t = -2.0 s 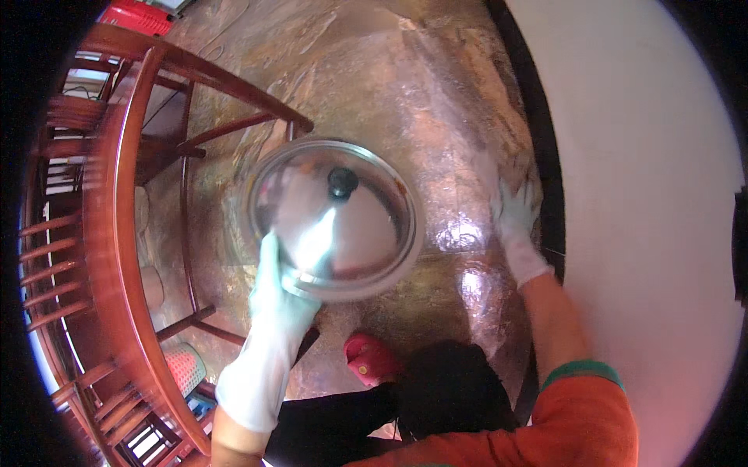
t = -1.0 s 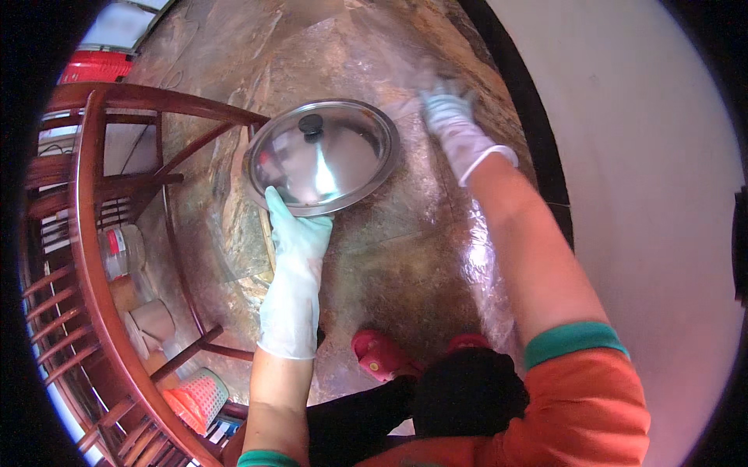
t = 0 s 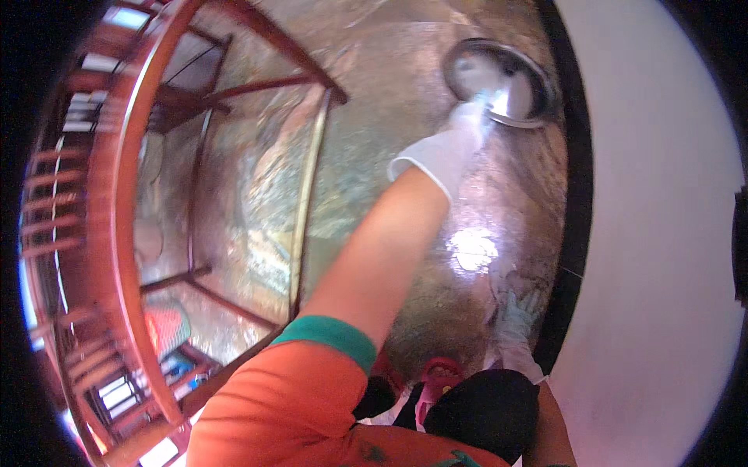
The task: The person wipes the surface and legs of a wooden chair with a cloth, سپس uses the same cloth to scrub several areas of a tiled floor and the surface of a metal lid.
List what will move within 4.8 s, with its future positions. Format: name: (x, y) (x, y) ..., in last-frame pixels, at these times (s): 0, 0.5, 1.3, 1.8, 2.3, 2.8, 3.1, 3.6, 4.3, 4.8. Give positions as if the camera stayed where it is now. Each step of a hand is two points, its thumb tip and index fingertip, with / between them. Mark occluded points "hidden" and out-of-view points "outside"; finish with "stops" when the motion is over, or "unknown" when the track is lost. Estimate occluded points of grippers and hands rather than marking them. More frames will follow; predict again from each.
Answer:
grey-brown cloth: (510, 292) (517, 279) (346, 382) (228, 423) (215, 426) (215, 426) (215, 426) (215, 426) (230, 412) (233, 418)
red-brown wooden chair: (117, 204) (117, 204) (117, 204) (117, 204) (117, 204) (117, 204) (128, 215) (134, 170) (139, 316) (163, 392)
left hand: (480, 90)/(489, 97) (402, 233)/(390, 219) (309, 389)/(305, 356) (218, 446)/(203, 421) (220, 421)/(215, 414) (193, 388)/(184, 372) (198, 392)/(193, 381) (230, 399)/(223, 386) (260, 396)/(241, 389) (248, 406)/(240, 395)
right hand: (501, 305)/(513, 286) (514, 303)/(524, 277) (450, 282)/(444, 273) (216, 438)/(208, 425) (197, 372)/(179, 354) (118, 351)/(103, 347) (128, 278)/(115, 275) (130, 210)/(117, 215) unknown

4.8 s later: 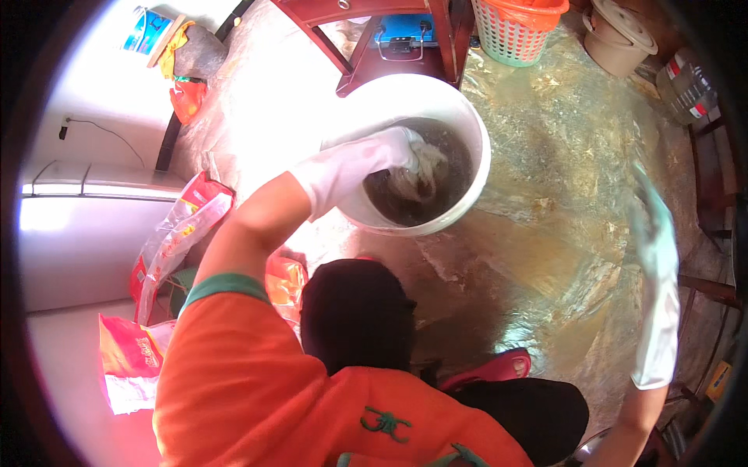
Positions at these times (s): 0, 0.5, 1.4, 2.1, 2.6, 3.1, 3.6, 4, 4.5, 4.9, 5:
grey-brown cloth: (417, 169) (374, 88) (433, 145) (392, 146) (407, 143) (409, 126) (378, 126) (482, 102) (600, 354) (606, 337) (612, 328)
left hand: (413, 169)/(428, 152) (360, 84)/(369, 64) (412, 151)/(416, 141) (399, 103)/(398, 110) (421, 158)/(431, 135) (430, 115)/(420, 120) (347, 74)/(374, 85) (299, 4)/(335, 5) (551, 300)/(572, 303) (538, 276)/(556, 263) (540, 270)/(559, 256)
right hand: (636, 205)/(640, 171) (424, 96)/(389, 114) (430, 163)/(427, 158) (401, 137)/(387, 136) (419, 107)/(396, 105) (423, 115)/(400, 118) (410, 102)/(391, 113) (537, 94)/(501, 102) (642, 369)/(638, 373) (557, 302)/(585, 294) (559, 300)/(589, 287)

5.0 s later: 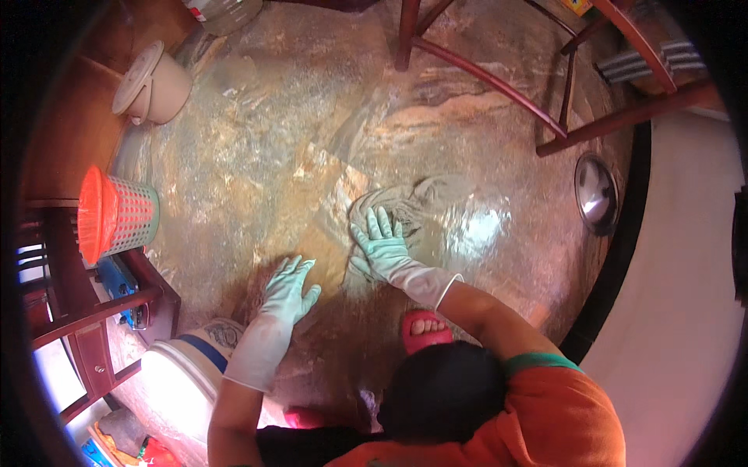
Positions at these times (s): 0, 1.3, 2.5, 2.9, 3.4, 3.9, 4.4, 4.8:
grey-brown cloth: (397, 212) (324, 125) (442, 180) (399, 147) (327, 238) (266, 286) (337, 188) (472, 159)
left hand: (314, 289)/(307, 260) (320, 227)/(280, 201) (310, 224)/(271, 197) (316, 220)/(277, 192) (219, 235)/(201, 235) (188, 243)/(173, 239) (213, 247)/(195, 234) (222, 242)/(206, 230)
right hand: (363, 258)/(358, 217) (325, 121)/(318, 112) (475, 220)/(478, 197) (371, 167)/(381, 135) (326, 259)/(303, 258) (270, 300)/(254, 299) (339, 206)/(328, 184) (468, 124)/(467, 117)

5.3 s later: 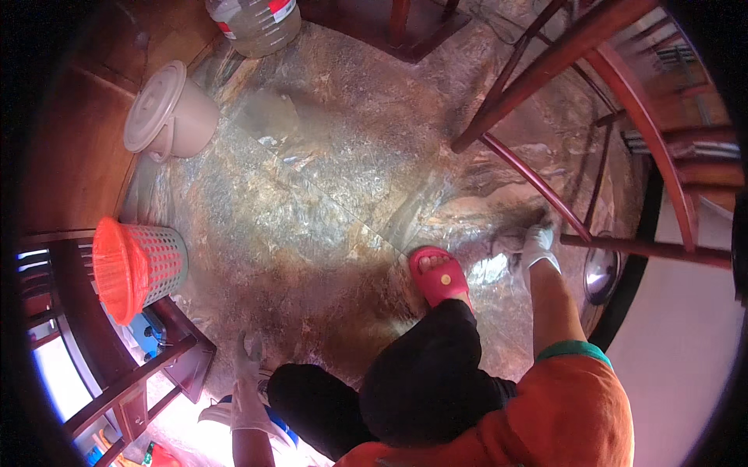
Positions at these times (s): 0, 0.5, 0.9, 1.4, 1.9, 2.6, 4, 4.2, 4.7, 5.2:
grey-brown cloth: (535, 229) (368, 168) (448, 110) (396, 91) (278, 157) (222, 233) (297, 155) (396, 160) (353, 248) (530, 227)
left hand: (257, 340)/(243, 329) (306, 240)/(272, 225) (332, 227)/(285, 220) (328, 226)/(283, 220) (327, 233)/(283, 231) (333, 227)/(304, 225) (311, 286)/(270, 305) (308, 290)/(268, 307) (294, 289)/(268, 303) (281, 292)/(254, 306)
right hand: (524, 232)/(533, 225) (381, 170)/(380, 152) (448, 96)/(460, 87) (383, 95)/(386, 76) (254, 173)/(241, 165) (211, 240)/(202, 239) (305, 173)/(294, 155) (379, 173)/(383, 146) (365, 252)/(352, 236) (513, 237)/(515, 227)

